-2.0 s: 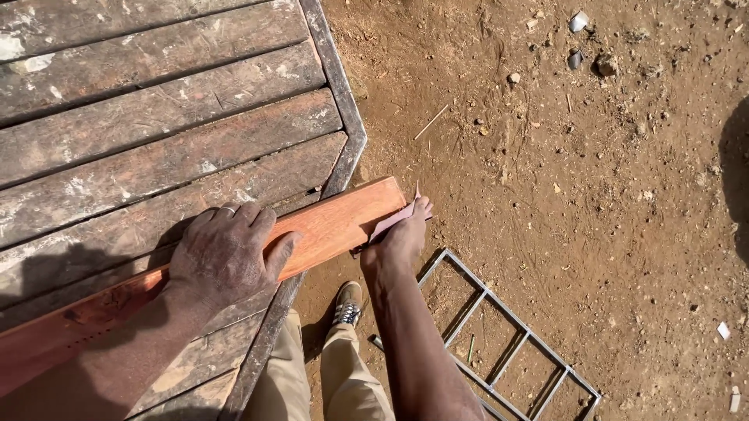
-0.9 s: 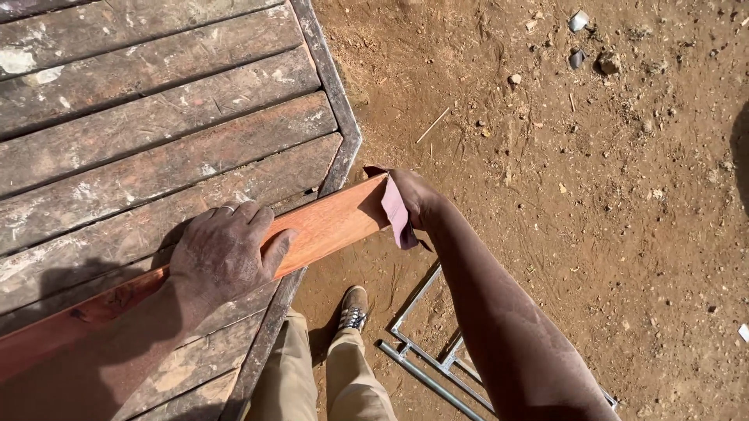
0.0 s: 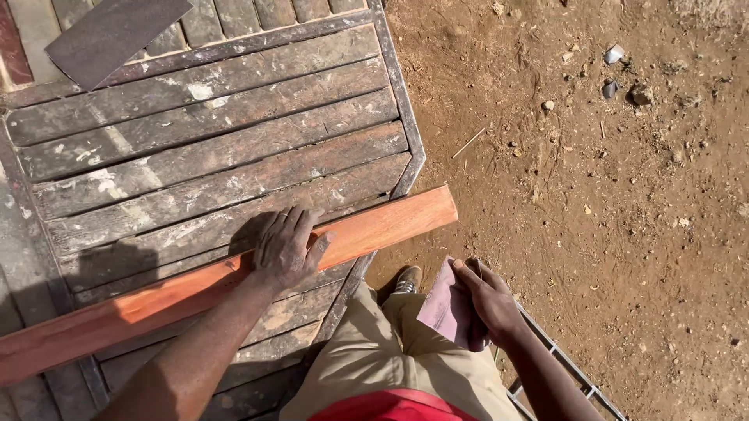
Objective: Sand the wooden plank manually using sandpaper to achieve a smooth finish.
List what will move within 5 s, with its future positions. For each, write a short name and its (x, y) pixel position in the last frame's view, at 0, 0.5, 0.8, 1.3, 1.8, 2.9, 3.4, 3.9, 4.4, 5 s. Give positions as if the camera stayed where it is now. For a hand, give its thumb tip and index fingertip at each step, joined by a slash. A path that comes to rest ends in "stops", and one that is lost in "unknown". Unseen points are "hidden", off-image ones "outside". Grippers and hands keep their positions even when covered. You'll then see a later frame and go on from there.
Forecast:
long reddish wooden plank: (211, 284) (110, 330) (160, 307) (267, 241) (359, 258) (359, 258) (359, 258) (359, 258) (305, 281) (385, 126)
folded pink sandpaper: (451, 304) (548, 290) (578, 280) (577, 255) (571, 216) (666, 262) (652, 288) (583, 297) (481, 248) (402, 190)
left hand: (333, 234)/(321, 213) (218, 309)/(205, 255) (272, 277)/(258, 215) (352, 212)/(328, 148) (558, 232)/(534, 175) (621, 262)/(633, 259) (607, 297)/(590, 277) (553, 286)/(544, 285) (376, 227)/(363, 222) (370, 153)/(339, 122)
right hand: (453, 261)/(455, 270) (547, 238)/(549, 255) (589, 228)/(580, 242) (589, 213)/(590, 220) (585, 242)/(589, 170) (677, 280)/(674, 239) (691, 276)/(683, 269) (590, 261)/(571, 267) (474, 201)/(466, 212) (399, 153)/(398, 172)

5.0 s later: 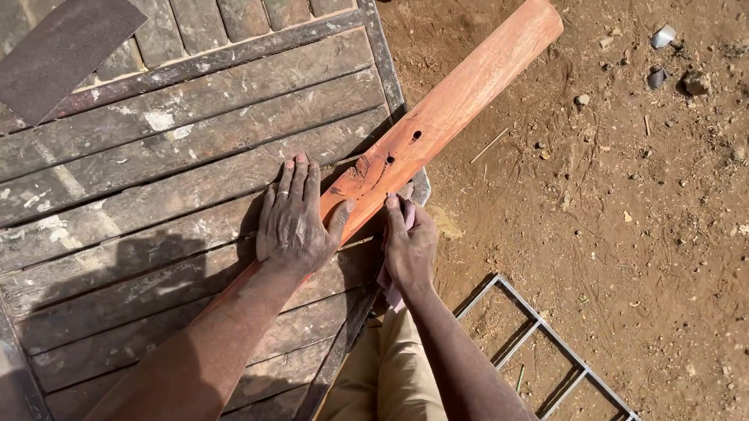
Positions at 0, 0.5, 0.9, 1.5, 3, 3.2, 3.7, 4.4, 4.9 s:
long reddish wooden plank: (357, 193) (375, 171) (373, 163) (380, 162) (375, 157) (361, 174) (332, 218) (300, 264) (276, 282)
folded pink sandpaper: (396, 243) (430, 203) (435, 184) (464, 163) (421, 192) (404, 211) (387, 232) (367, 249) (342, 306)
left hand: (353, 203)/(314, 164) (356, 205)/(321, 168) (356, 204)/(321, 169) (350, 205)/(322, 169) (345, 191)/(328, 161) (340, 189)/(330, 161) (338, 192)/(334, 172) (334, 195)/(335, 181) (292, 240)/(288, 210)
right hand: (391, 199)/(390, 220) (418, 156)/(416, 175) (423, 146)/(421, 162) (449, 125)/(447, 150) (403, 167)/(403, 190) (372, 193)/(378, 212) (361, 200)/(361, 221) (342, 218)/(344, 243) (342, 255)/(339, 264)

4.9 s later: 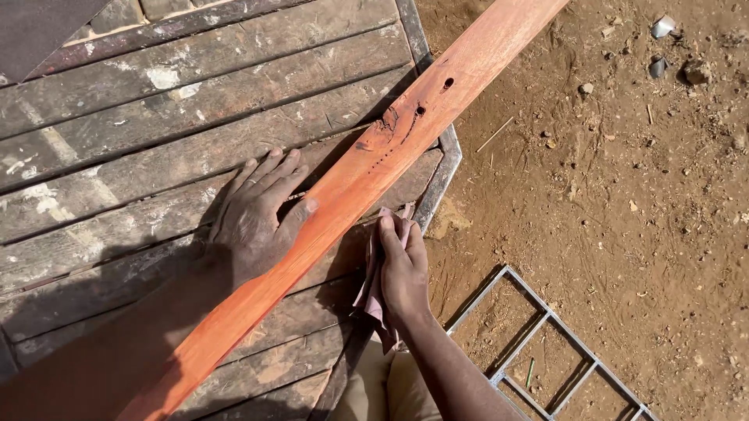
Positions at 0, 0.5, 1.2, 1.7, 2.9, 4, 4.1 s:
long reddish wooden plank: (318, 232) (290, 250) (299, 247) (309, 230) (293, 246) (294, 249) (282, 262)
folded pink sandpaper: (378, 275) (304, 315) (307, 301) (308, 300) (293, 315) (269, 342) (309, 301)
left hand: (321, 202)/(314, 173) (270, 254)/(262, 218) (272, 257)/(261, 222) (272, 254)/(264, 222) (271, 253)/(264, 226) stops
right hand: (379, 217)/(373, 230) (322, 256)/(308, 262) (342, 244)/(329, 263) (336, 241)/(325, 260) (304, 265)/(303, 298) (256, 284)/(267, 314) (294, 251)/(303, 285)

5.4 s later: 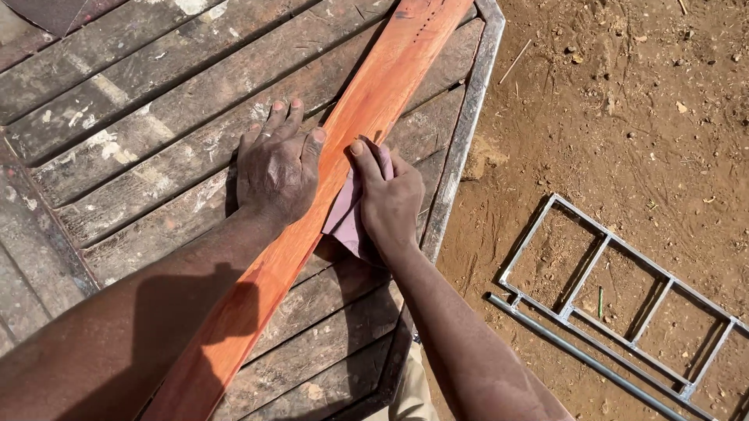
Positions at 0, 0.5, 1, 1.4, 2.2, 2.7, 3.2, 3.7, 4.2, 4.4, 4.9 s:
long reddish wooden plank: (318, 199) (314, 212) (290, 246) (277, 252) (274, 263) (272, 251) (271, 249) stops
folded pink sandpaper: (355, 205) (282, 307) (317, 374) (298, 353) (288, 364) (277, 336) (268, 343) (294, 300) (263, 333) (279, 311) (281, 312)
left hand: (317, 137)/(314, 131) (323, 134)/(317, 133) (287, 215)/(272, 183) (255, 279)/(230, 250) (255, 283)/(230, 276) (249, 280)/(226, 269) (250, 281)/(226, 265) stops
right hand: (342, 164)/(357, 198) (283, 242)/(298, 273) (305, 324)/(330, 308) (329, 320)/(346, 325) (297, 330)/(313, 318) (280, 287)/(285, 294) (268, 307)/(285, 296) (293, 258)/(305, 268) (280, 271)/(283, 288) (279, 265)/(286, 279) (286, 249)/(295, 259)

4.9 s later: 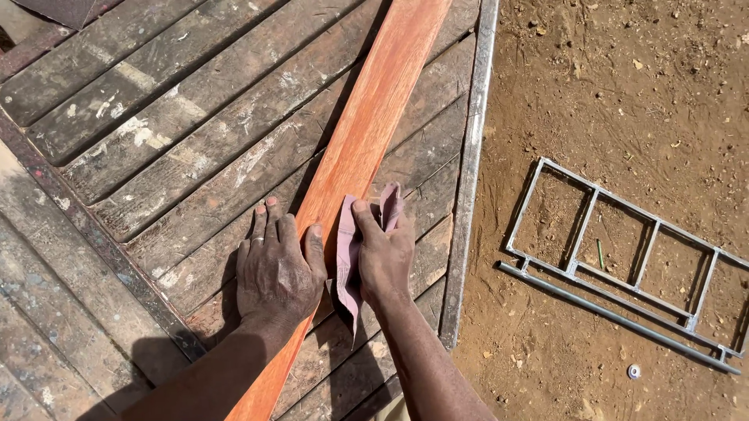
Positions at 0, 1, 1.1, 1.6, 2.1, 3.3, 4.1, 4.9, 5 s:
long reddish wooden plank: (334, 193) (338, 189) (340, 185) (337, 192) (341, 189) (335, 189) (340, 191) (320, 241) (309, 243)
folded pink sandpaper: (356, 251) (383, 205) (359, 254) (340, 289) (347, 270) (343, 273) (323, 324) outside outside
left hand: (321, 224)/(292, 219) (323, 222)/(293, 216) (322, 221)/(293, 212) (314, 223)/(304, 200) (315, 224)/(304, 200) (318, 221)/(303, 200) (317, 223)/(302, 204) (292, 244)/(290, 222) (282, 333)/(273, 299)
right hand: (353, 188)/(360, 200) (373, 152)/(383, 169) (362, 189)/(371, 205) (330, 254)/(343, 267) (333, 245)/(354, 271) (318, 251)/(341, 262) (307, 279)/(330, 302) outside/(304, 420) outside/(332, 416)

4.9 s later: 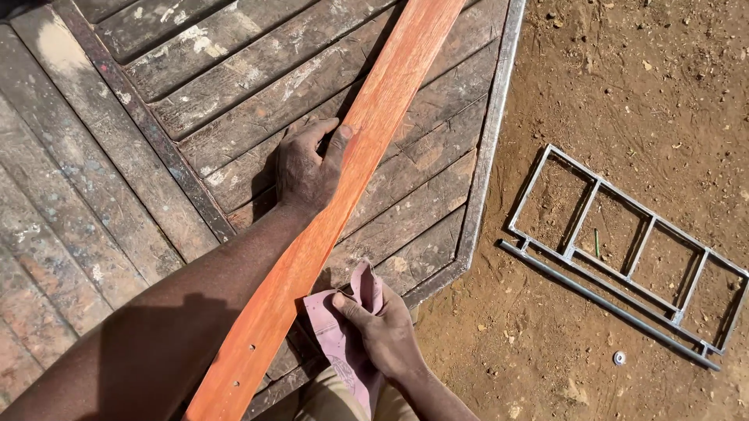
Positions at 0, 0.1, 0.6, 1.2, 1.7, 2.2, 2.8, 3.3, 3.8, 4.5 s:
long reddish wooden plank: (357, 158) (353, 147) (319, 222) (319, 222) (299, 255) (301, 261) (312, 243) (310, 236) (318, 233) (327, 223)
folded pink sandpaper: (345, 330) (375, 326) outside outside outside (303, 357) (309, 321) (316, 308) (311, 327) (324, 313)
left hand: (348, 129)/(342, 120) (343, 189)/(333, 167) (366, 416)/(363, 413) outside (234, 353)/(195, 336) (220, 293)/(167, 310) (222, 290)/(166, 303) stops
right hand: (335, 293)/(343, 293) (372, 298)/(367, 293) (409, 410)/(410, 393) outside outside (306, 307)/(322, 305) (318, 271)/(320, 293) (325, 257)/(328, 277) (310, 275)/(320, 299) (328, 257)/(335, 277)

